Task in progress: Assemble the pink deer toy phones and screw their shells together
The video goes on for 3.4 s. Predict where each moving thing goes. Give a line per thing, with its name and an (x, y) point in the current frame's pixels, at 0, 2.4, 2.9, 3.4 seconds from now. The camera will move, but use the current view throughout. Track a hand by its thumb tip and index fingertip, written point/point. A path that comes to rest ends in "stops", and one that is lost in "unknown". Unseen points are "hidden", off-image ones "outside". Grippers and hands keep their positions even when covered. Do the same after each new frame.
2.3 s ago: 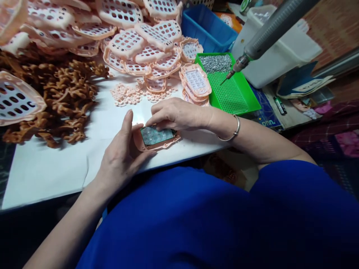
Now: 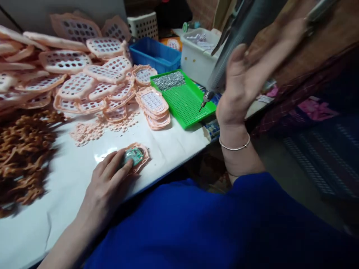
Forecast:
pink back shell with circuit board: (132, 158) (168, 146) stops
left hand: (127, 173)/(134, 160) (168, 157)/(171, 150) (167, 154)/(173, 149) (165, 159)/(174, 149)

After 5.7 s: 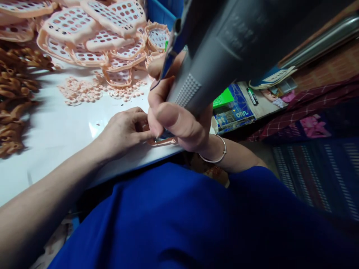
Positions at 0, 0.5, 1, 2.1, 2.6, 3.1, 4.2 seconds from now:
pink back shell with circuit board: hidden hidden (166, 133) (89, 152) stops

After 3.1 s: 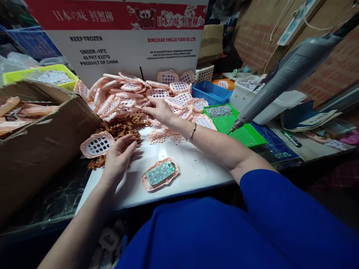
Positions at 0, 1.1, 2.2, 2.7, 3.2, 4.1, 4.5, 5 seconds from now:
pink back shell with circuit board: (160, 174) (160, 174) (170, 169) (170, 169) stops
brown plastic antler piece: hidden (159, 148) (182, 161) (180, 162) (182, 164) (184, 169) (185, 165) (188, 159)
left hand: (139, 141)/(134, 136) (160, 145)/(154, 146) (170, 176)/(173, 165) (171, 176)/(173, 166) (172, 175)/(175, 167) (172, 176)/(176, 168) (175, 172)/(177, 165) (159, 154)/(158, 146)
right hand: (141, 109)/(144, 110) (165, 138)/(165, 144) (177, 165)/(174, 158) (177, 165)/(174, 160) (177, 159)/(174, 158) (176, 161)/(180, 157) (177, 157)/(180, 155) (185, 147)/(185, 151)

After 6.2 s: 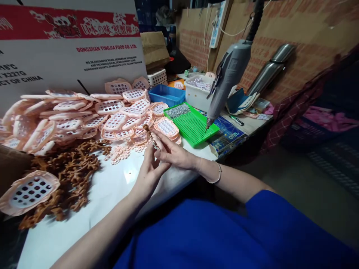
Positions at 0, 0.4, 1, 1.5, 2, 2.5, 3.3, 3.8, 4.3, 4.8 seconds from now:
pink back shell with circuit board: (158, 143) (161, 132) (165, 126) (158, 126) (151, 153) (148, 161) (143, 174) (146, 173) (146, 169) (156, 170)
brown plastic antler piece: (148, 131) hidden hidden hidden (136, 149) (133, 154) (128, 171) (131, 168) (139, 162) hidden
pink front shell with white keypad: (167, 128) (167, 128) (167, 128) (160, 135) (153, 162) (151, 168) (146, 182) (149, 181) (150, 176) (154, 175)
left hand: (171, 160)/(162, 138) (167, 160)/(161, 137) (162, 161)/(162, 146) (149, 145)/(148, 136) (148, 153)/(150, 148) (146, 163)/(145, 156) (138, 180)/(134, 167) (141, 177)/(136, 166) (145, 173)/(140, 164) (157, 175)/(154, 169)
right hand: (152, 152)/(146, 130) (154, 142)/(155, 120) (158, 132)/(160, 118) (153, 136)/(154, 114) (151, 164)/(144, 140) (146, 178)/(139, 152) (139, 171)/(142, 164) (143, 171)/(146, 164) (147, 168)/(148, 161) (153, 174)/(151, 169)

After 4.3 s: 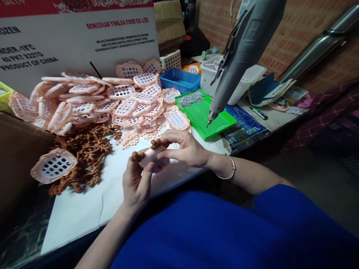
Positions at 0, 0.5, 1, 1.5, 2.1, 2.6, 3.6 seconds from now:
grey electric screwdriver: (244, 54) (244, 54) (244, 54) (244, 54) (244, 54) (237, 51) (257, 79)
pink back shell with circuit board: (153, 158) (163, 160) (162, 159) (164, 156) (161, 158) (160, 146) (197, 154)
brown plastic antler piece: (146, 150) hidden hidden hidden hidden (152, 123) (194, 135)
pink front shell with white keypad: (157, 165) (161, 164) (164, 164) (165, 161) (162, 164) hidden hidden
left hand: (152, 162)/(147, 153) (164, 165)/(161, 158) (157, 167)/(157, 160) (163, 160)/(162, 155) (155, 147)/(160, 155) (169, 161)/(165, 158) (205, 141)/(195, 145)
right hand: (154, 157)/(155, 150) (160, 164)/(158, 158) (172, 152)/(170, 147) (167, 152)/(161, 146) (164, 163)/(158, 154) (225, 69)/(227, 57) (231, 101)/(230, 106)

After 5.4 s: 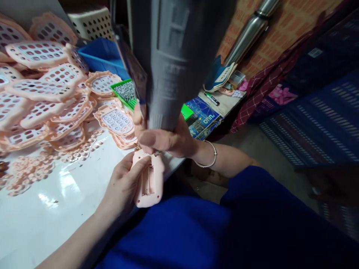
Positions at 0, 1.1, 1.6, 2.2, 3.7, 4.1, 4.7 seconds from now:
grey electric screwdriver: hidden (207, 41) hidden (137, 67) (202, 67) (160, 79) (210, 45)
pink back shell with circuit board: (148, 178) (150, 174) (149, 176) (148, 181) (118, 167) (116, 171) (122, 168)
brown plastic antler piece: (145, 149) (149, 143) hidden hidden (89, 153) (85, 157) (96, 152)
left hand: (156, 155)/(151, 154) (158, 157)/(152, 152) (153, 159)/(150, 151) (155, 164)/(150, 162) (129, 164)/(123, 154) (127, 164)/(121, 151) (134, 164)/(128, 150)

